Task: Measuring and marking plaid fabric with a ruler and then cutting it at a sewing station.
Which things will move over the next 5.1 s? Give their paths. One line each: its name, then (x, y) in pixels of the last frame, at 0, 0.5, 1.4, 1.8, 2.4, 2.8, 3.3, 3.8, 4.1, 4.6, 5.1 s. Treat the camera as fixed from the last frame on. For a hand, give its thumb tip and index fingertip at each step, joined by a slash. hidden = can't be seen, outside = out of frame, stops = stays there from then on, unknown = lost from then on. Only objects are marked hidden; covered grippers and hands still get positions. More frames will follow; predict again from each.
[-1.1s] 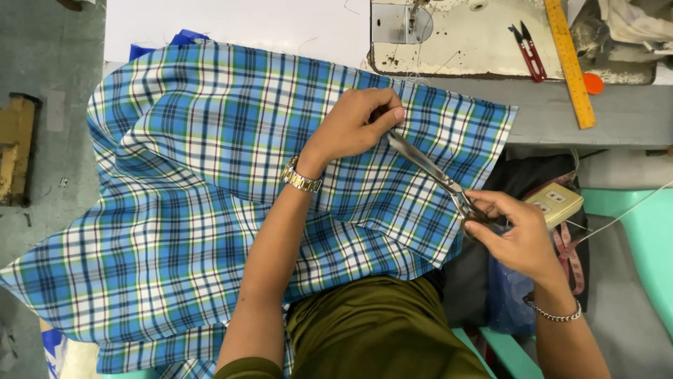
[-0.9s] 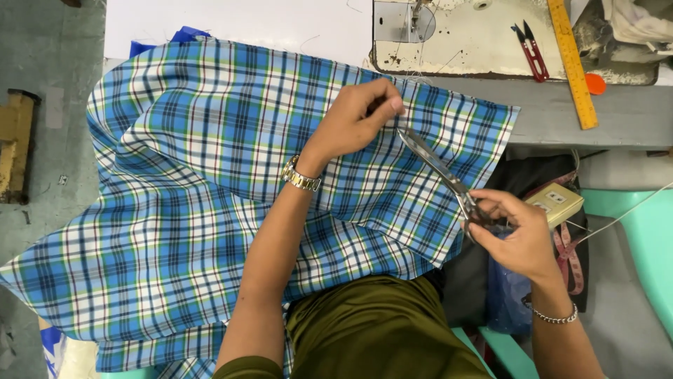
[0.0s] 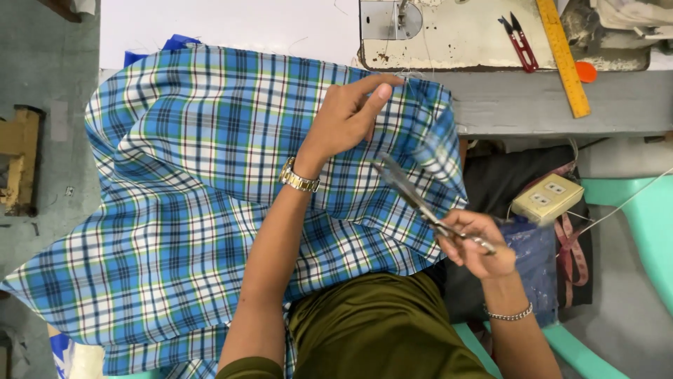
blue plaid fabric: (244, 197) (238, 197) (231, 200) stops
large metal scissors: (426, 211) (536, 155) (419, 213) (414, 201) (409, 199) (409, 197) (420, 202) (486, 174) (548, 165) (463, 175) (405, 159)
left hand: (387, 92)/(406, 87) (395, 100)/(400, 105) (369, 126)/(359, 136) (367, 123)/(358, 136) (366, 119)/(357, 134) (364, 119)/(357, 135) (360, 123)/(362, 131) (378, 120)/(379, 98) (368, 117)/(369, 80) (361, 80)/(354, 90) (351, 56)/(342, 71)
right hand: (464, 242)/(442, 236) (478, 170)/(525, 155) (423, 269)/(418, 233) (412, 244)/(421, 215) (409, 238)/(417, 211) (407, 235)/(414, 205) (409, 241)/(419, 213) (460, 213)/(475, 189) (502, 194)/(524, 178) (438, 212)/(462, 182) (400, 202)/(417, 169)

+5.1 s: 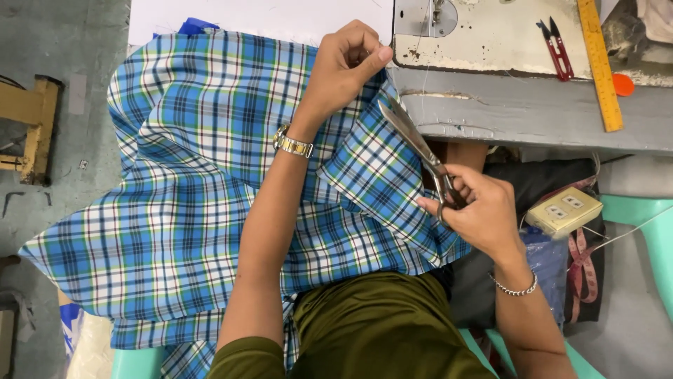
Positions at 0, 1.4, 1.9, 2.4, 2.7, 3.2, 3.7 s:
blue plaid fabric: (247, 184) (253, 191) (251, 189) (261, 199) (285, 203) (291, 194) (298, 201)
large metal scissors: (429, 160) (530, 174) (475, 184) (540, 184) (605, 183) (626, 135) (600, 65)
right hand: (420, 203)/(440, 171) (488, 200)/(503, 200) (434, 217)/(455, 202) (483, 198)/(501, 194) (549, 190)/(572, 193) (584, 165)/(625, 157) (562, 107)/(621, 114)

